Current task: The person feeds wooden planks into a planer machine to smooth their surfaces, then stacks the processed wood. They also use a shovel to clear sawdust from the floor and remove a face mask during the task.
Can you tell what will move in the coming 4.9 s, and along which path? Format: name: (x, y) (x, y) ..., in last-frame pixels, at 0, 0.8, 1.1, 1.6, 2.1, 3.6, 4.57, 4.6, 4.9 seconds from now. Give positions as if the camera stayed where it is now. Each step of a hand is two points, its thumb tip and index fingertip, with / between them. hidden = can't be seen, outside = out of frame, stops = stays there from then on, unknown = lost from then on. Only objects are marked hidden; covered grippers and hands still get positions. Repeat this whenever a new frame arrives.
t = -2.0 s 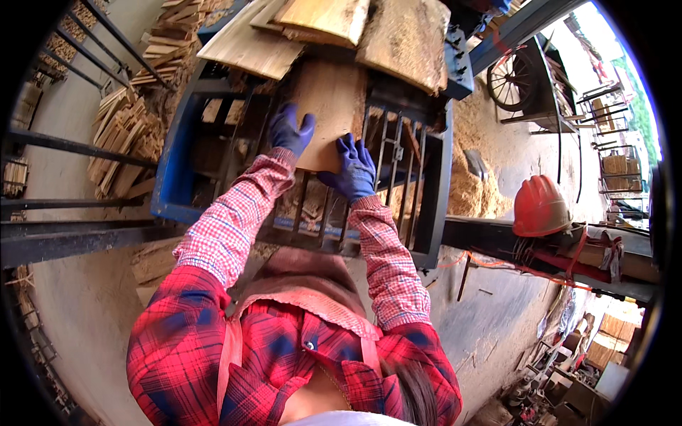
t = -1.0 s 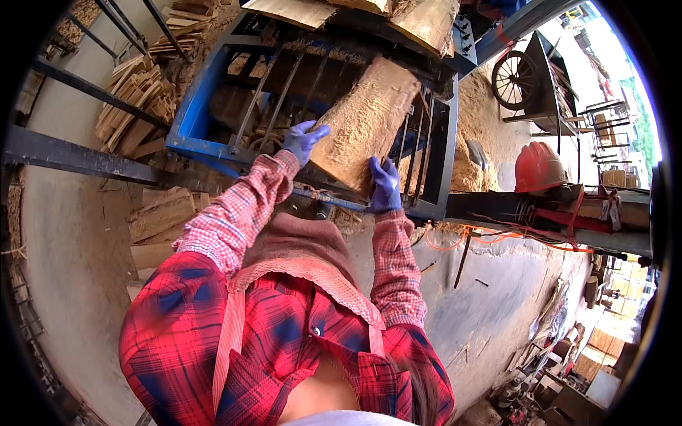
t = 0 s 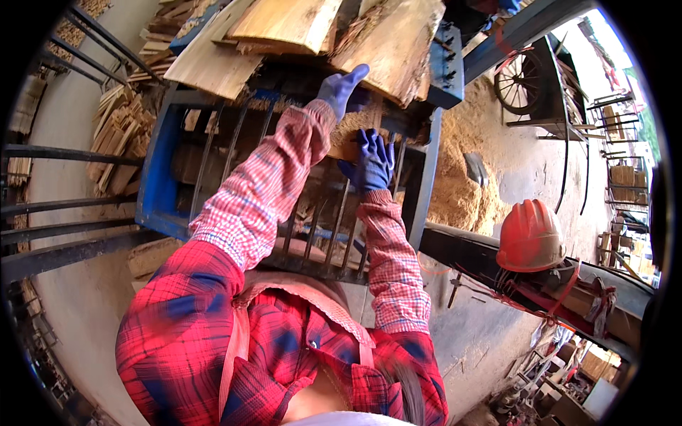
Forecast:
long bark-edged plank: (392, 45) (294, 255) (237, 291) (196, 231) (224, 149) hidden hidden hidden hidden
wide tapered orange-grained plank: hidden (392, 41) (392, 41) (392, 41) (392, 41) (404, 160) (281, 229) (282, 229) (303, 211)
left hand: (357, 74)/(354, 81) (267, 225)/(269, 209) (243, 238)/(235, 222) (210, 200)/(209, 187) (234, 164)/(222, 152) (372, 191)/(389, 167) (255, 258)/(256, 245) (256, 256)/(257, 243) (259, 242)/(263, 229)
right hand: (343, 161)/(361, 131) (323, 279)/(325, 264) (283, 285)/(283, 265) (244, 253)/(260, 215) (255, 203)/(269, 168) (368, 303)/(360, 288) (309, 288)/(311, 279) (310, 288)/(312, 278) (326, 280)/(328, 269)

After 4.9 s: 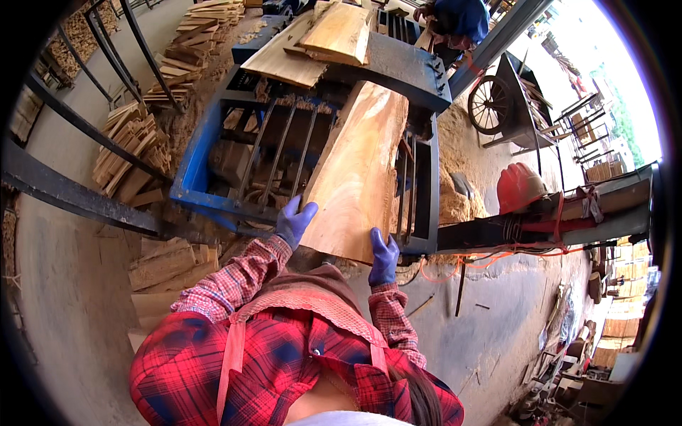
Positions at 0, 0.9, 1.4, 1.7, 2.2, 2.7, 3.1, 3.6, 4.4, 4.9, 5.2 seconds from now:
wide tapered orange-grained plank: (357, 170) (306, 30) (336, 9) (383, 13) outside outside (411, 69) (354, 172) (362, 109) (369, 27) (369, 27)
thick yellowish plank: (339, 32) (339, 32) (339, 32) (339, 32) (339, 32) (339, 32) (339, 32) (339, 32) (339, 32) (308, 26) (331, 26)
left hand: (314, 204)/(313, 199) (244, 105)/(230, 100) (269, 63)/(257, 61) (358, 38)/(361, 33) outside (371, 3)/(365, 2) (342, 147)/(347, 151) (314, 204)/(308, 195) (324, 156)/(320, 146) (267, 36)/(258, 35) (306, 44)/(300, 40)
right hand: (378, 229)/(374, 228) (358, 73)/(371, 66) (345, 34)/(336, 39) (384, 30)/(365, 25) (430, 45)/(425, 31) (417, 101)/(413, 92) (396, 129)/(382, 128) (373, 222)/(372, 209) (358, 194)/(372, 166) (333, 42)/(337, 52) (345, 43)/(344, 53)

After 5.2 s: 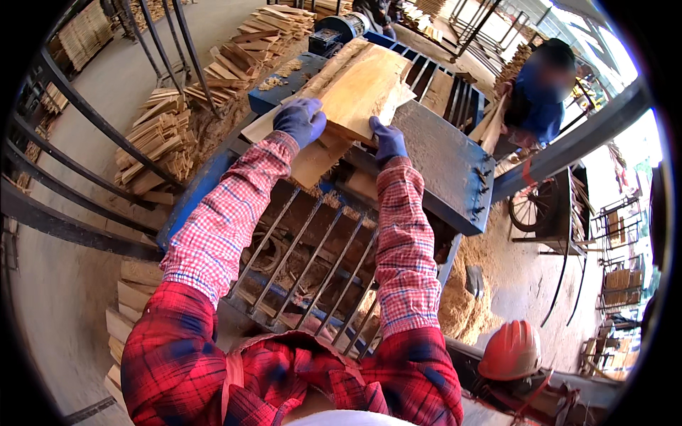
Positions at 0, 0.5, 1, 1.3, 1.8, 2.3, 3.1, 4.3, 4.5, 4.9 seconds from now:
thick yellowish plank: (362, 91) (343, 293) (336, 264) (354, 235) (365, 195) hidden hidden hidden hidden hidden
narrow bark-edged slab: (328, 75) (328, 75) (328, 75) (328, 75) (339, 75) (316, 181) (326, 271) (342, 196) hidden hidden
short pale plank with a knot: (401, 98) (401, 98) (401, 98) (401, 98) (401, 98) (401, 98) (401, 98) (346, 104) (349, 102) (405, 183)
left hand: (321, 115)/(318, 105) (308, 286)/(305, 266) (305, 267)/(299, 256) (334, 232)/(331, 215) (350, 99)/(341, 88) (260, 229)/(264, 217) (289, 287)/(287, 269) (285, 98)/(283, 89) (297, 96)/(297, 85) (372, 184)/(371, 168)
right hand: (373, 119)/(371, 129) (348, 335)/(352, 325) (322, 318)/(346, 298) (338, 285)/(362, 262) (355, 219)/(370, 205) (345, 234)/(343, 227) (305, 345)/(338, 320) (340, 142)/(339, 147) (341, 137)/(342, 144) (416, 219)/(405, 211)

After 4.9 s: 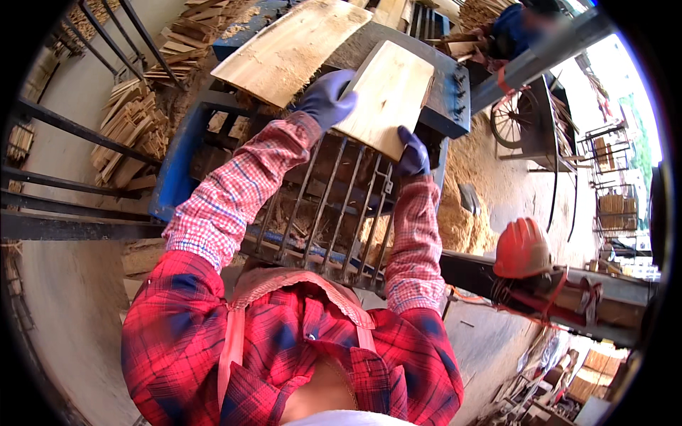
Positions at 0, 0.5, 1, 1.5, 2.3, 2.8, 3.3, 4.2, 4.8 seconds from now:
short pale plank with a knot: (386, 98) (299, 162) (297, 140) (305, 105) hidden hidden hidden hidden hidden
broad pale plank: (290, 50) (290, 50) (290, 50) (277, 40) (317, 202) (224, 208) (254, 142) hidden hidden
left hand: (352, 94)/(349, 82) (265, 170)/(257, 165) (263, 144)/(256, 145) (252, 73)/(249, 69) (273, 206)/(271, 194) (207, 207)/(209, 199) (230, 167)/(223, 167) (211, 302)/(208, 297) (220, 360)/(224, 357)
right hand: (403, 127)/(390, 122) (306, 205)/(312, 189) (292, 191)/(306, 163) (313, 114)/(323, 107) (344, 240)/(338, 233) (257, 256)/(275, 226) (269, 216)/(288, 180) (203, 291)/(194, 278) (207, 355)/(205, 345)

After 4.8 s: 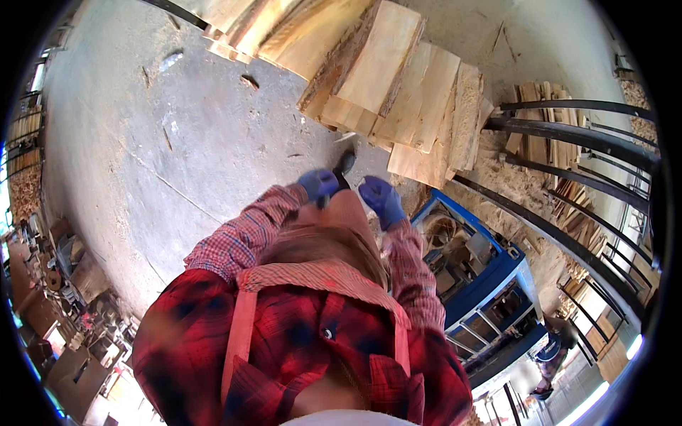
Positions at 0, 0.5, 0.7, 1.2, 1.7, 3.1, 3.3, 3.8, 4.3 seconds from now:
stack of bark-edged planks: (364, 66) (363, 86) (363, 92) (337, 109) (346, 113) (349, 112) (345, 111) (311, 93) (300, 103)
wide plank with thin bark edges: (416, 96) (416, 96) (416, 96) (416, 96) (416, 96) (416, 96) (407, 100) (346, 110) (340, 112)
left hand: (336, 184)/(333, 184) (341, 91)/(333, 91) (343, 91)/(327, 88) (292, 96)/(298, 104) (300, 102)/(307, 110) (301, 111)/(309, 120) (302, 110)/(310, 119) (301, 101)/(308, 108) (308, 102)/(315, 108)
right hand: (359, 190)/(366, 179) (383, 106)/(392, 112) (372, 111)/(385, 115) (366, 142)/(358, 147) (389, 142)/(381, 146) (453, 135)/(454, 129) (423, 120)/(425, 124) (299, 125)/(315, 122) (385, 106)/(381, 110)

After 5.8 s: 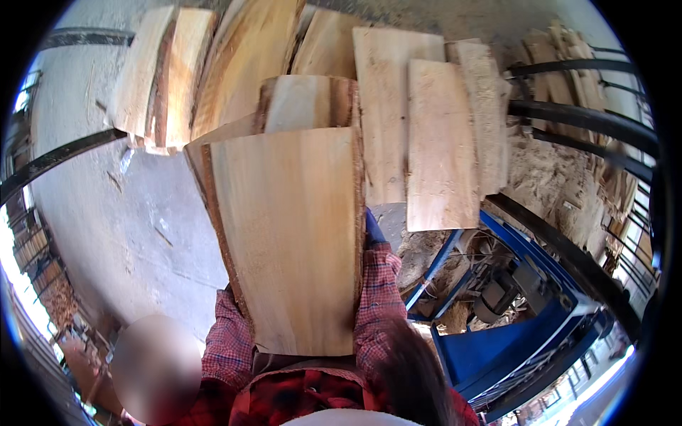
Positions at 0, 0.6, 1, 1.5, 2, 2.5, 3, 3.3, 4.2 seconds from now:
stack of bark-edged planks: (304, 106) (619, 191) (531, 354) (602, 378) (558, 389) stops
wide plank with thin bark edges: (290, 234) (316, 255) (457, 316) (553, 342) (555, 375) (523, 398) (492, 378) (519, 353) (525, 347)
left hand: (258, 255)/(270, 253) (233, 272)/(252, 260) (377, 340)/(384, 328) (570, 352)/(564, 347) (576, 387)/(580, 378) (531, 401)/(542, 396) (499, 379)/(497, 371) (534, 351)/(531, 341) (547, 340)/(549, 329)
right hand: (357, 202)/(344, 200) (457, 393)/(439, 354) (474, 411)/(476, 395) (530, 392)/(537, 380) (546, 394)/(541, 391) (502, 412)/(503, 405) (458, 415)/(457, 411) (490, 394)/(490, 388) (495, 387)/(504, 392)

